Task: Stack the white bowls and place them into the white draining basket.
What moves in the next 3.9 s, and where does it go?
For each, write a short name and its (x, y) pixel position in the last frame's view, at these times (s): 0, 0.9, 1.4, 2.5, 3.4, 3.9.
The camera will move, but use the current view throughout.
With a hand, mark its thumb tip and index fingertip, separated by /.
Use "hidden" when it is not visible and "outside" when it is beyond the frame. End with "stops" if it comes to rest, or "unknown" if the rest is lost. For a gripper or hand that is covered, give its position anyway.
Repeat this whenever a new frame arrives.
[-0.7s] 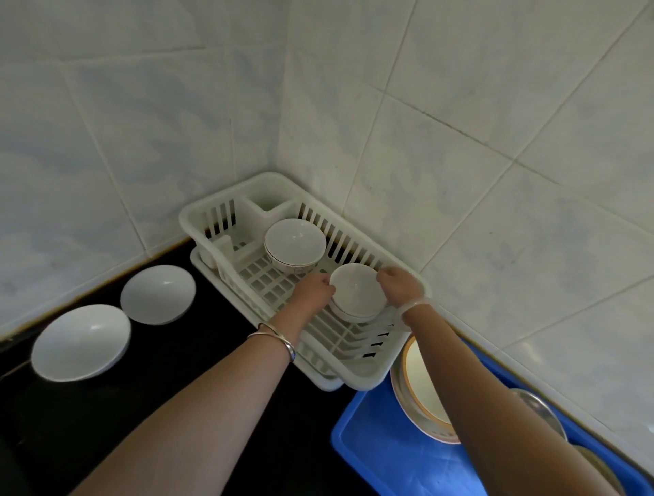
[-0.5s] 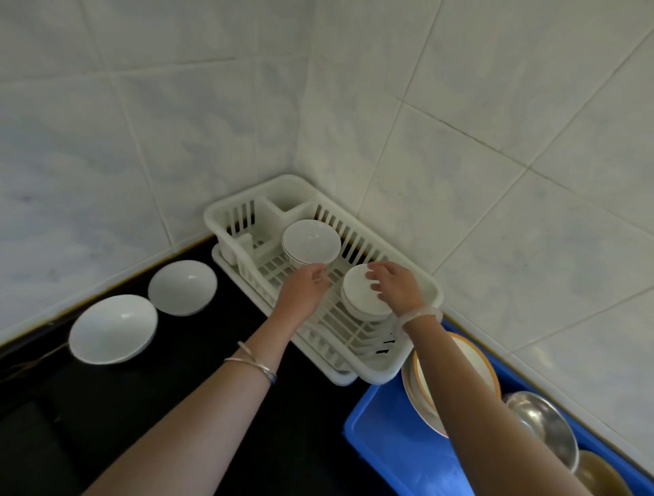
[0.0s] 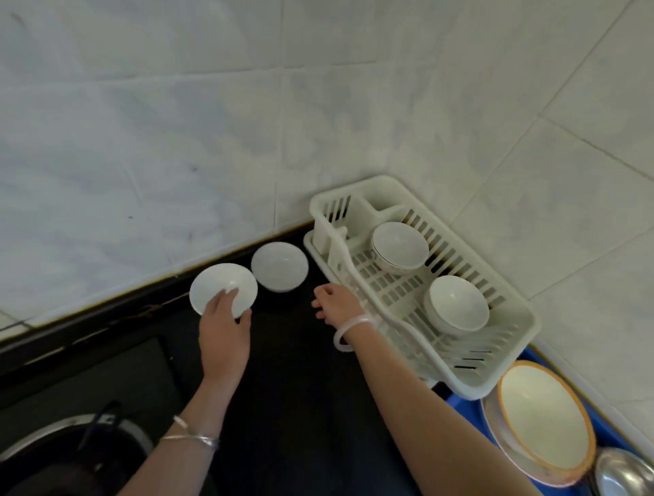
shallow white bowl: (223, 289) (223, 293) (224, 296) (350, 261) (395, 297) (393, 295)
shallow white bowl: (280, 267) (259, 256) (223, 286) (352, 253) (397, 292) (394, 290)
left hand: (246, 309)/(232, 287) (197, 305)/(192, 298) (194, 301)/(186, 295) (322, 255)/(320, 234) (371, 278)/(389, 277) (381, 271)/(380, 271)
right hand: (316, 288)/(310, 295) (281, 269)/(275, 271) (251, 283)/(250, 292) (376, 246)/(378, 254) (416, 299)/(409, 309) (421, 306)/(416, 312)

